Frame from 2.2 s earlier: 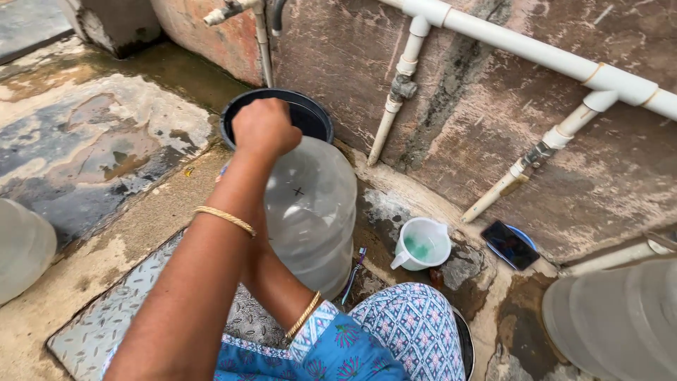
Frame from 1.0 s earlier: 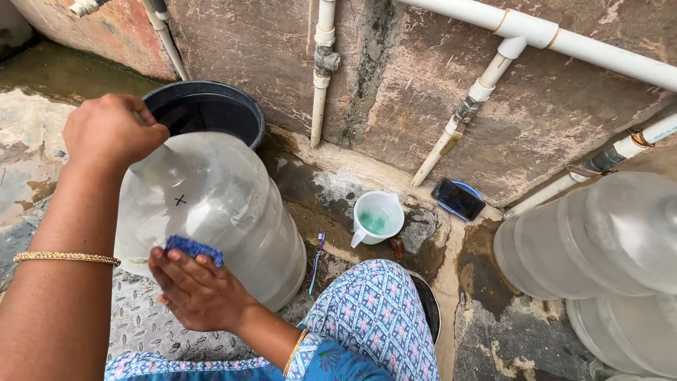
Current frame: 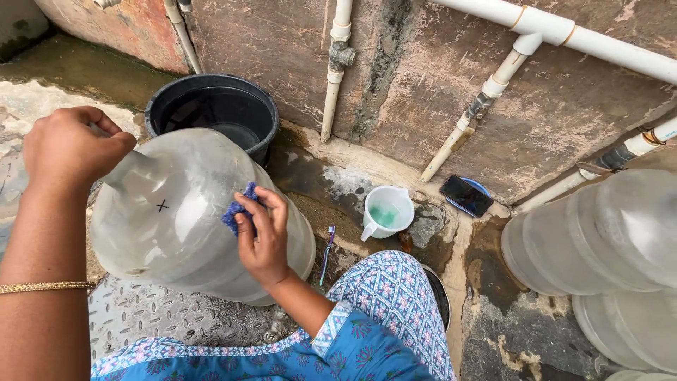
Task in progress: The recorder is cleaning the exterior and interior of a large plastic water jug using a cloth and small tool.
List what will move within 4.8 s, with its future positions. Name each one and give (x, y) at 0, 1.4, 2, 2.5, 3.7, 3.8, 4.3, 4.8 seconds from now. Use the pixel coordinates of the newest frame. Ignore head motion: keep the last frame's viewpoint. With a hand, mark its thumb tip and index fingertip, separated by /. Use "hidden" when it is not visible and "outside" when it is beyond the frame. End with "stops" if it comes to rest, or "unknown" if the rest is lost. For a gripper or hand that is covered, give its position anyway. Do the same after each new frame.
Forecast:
large translucent water jug marked with an X: (199, 215) (230, 205) (207, 204) (213, 203) (165, 232) (170, 235) (172, 238) (175, 234)
blue scrubbing cloth: (241, 210) (243, 243) (235, 251) (251, 241) (278, 238) (310, 254) (303, 255) (281, 257)
left hand: (126, 145)/(112, 142) (173, 127)/(165, 122) (138, 131)/(118, 130) (141, 127)/(127, 122) (47, 169)/(34, 169) (56, 174)/(42, 174) (37, 187)/(20, 190) (42, 189)/(21, 191)
right hand: (235, 221)/(237, 199) (231, 260)/(236, 245) (234, 263)/(237, 249) (251, 252)/(251, 241) (269, 254)/(285, 235) (267, 255)/(283, 237) (284, 258)/(305, 253) (264, 269)/(288, 255)

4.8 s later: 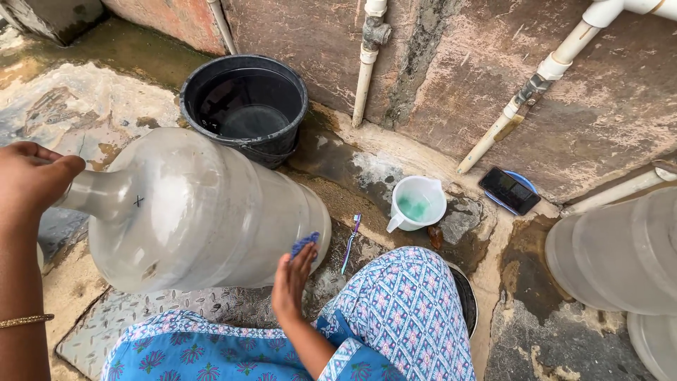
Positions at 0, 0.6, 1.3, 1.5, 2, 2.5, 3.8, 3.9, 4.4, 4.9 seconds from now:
large translucent water jug marked with an X: (203, 214) (206, 211) (208, 212) (207, 211) (219, 204) (223, 205) (236, 212) (236, 209) (240, 212) (242, 211)
blue scrubbing cloth: (305, 244) (311, 236) (318, 227) (273, 230) (266, 226) (292, 220) (241, 256) (272, 230) (254, 246) (221, 247)
left hand: (79, 164)/(60, 166) (103, 161)/(56, 147) (122, 157)/(88, 149) (119, 153)/(86, 146) (138, 152)/(91, 139) (146, 148)/(101, 132) (179, 137)/(148, 117) (181, 139)/(150, 118) (187, 136)/(156, 112) (190, 137)/(163, 114)
right hand: (287, 256)/(312, 242) (337, 232)/(332, 234) (310, 234)/(327, 224) (264, 266)/(286, 217) (246, 273)/(280, 215) (272, 251)/(303, 211) (203, 315)/(245, 250) (234, 279)/(278, 225) (214, 302)/(242, 247) (203, 319)/(210, 254)

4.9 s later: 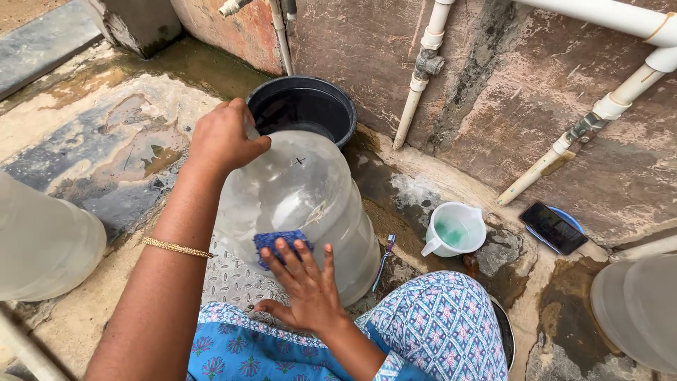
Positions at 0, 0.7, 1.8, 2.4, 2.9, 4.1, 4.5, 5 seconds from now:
large translucent water jug marked with an X: (298, 214) (300, 217) (299, 214) (288, 210) (285, 207) (279, 209) (291, 211) (291, 204)
blue scrubbing cloth: (279, 244) (320, 234) (315, 257) (347, 241) (347, 250) (352, 268) (363, 285) (360, 269)
left hand: (264, 143)/(244, 121) (266, 144)/(249, 121) (259, 137)/(239, 115) (241, 141)/(220, 121) (234, 143)/(208, 123) (225, 145)/(199, 128) (246, 139)/(225, 122) (248, 133)/(227, 116)
right hand: (256, 309)/(270, 249) (281, 287)/(307, 231) (277, 306)/(301, 262) (308, 276)/(345, 239) (318, 277)/(347, 251) (334, 270)/(352, 267) (364, 273)/(364, 284) (353, 263)/(362, 274)

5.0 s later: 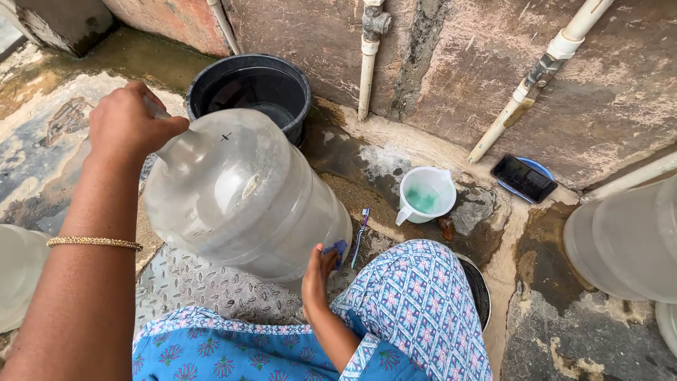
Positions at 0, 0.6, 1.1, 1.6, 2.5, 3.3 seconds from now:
large translucent water jug marked with an X: (246, 198) (244, 194) (234, 198) (222, 212) (220, 216) (231, 208)
blue scrubbing cloth: (335, 252) (321, 242) (326, 236) (332, 230) (346, 241) (282, 240)
left hand: (183, 127)/(155, 111) (181, 126)/(145, 101) (159, 134)/(122, 119) (140, 152)/(110, 158) (130, 160)/(99, 155) (150, 148)/(120, 139)
right hand: (327, 248)/(339, 257) (310, 250)/(327, 244) unknown

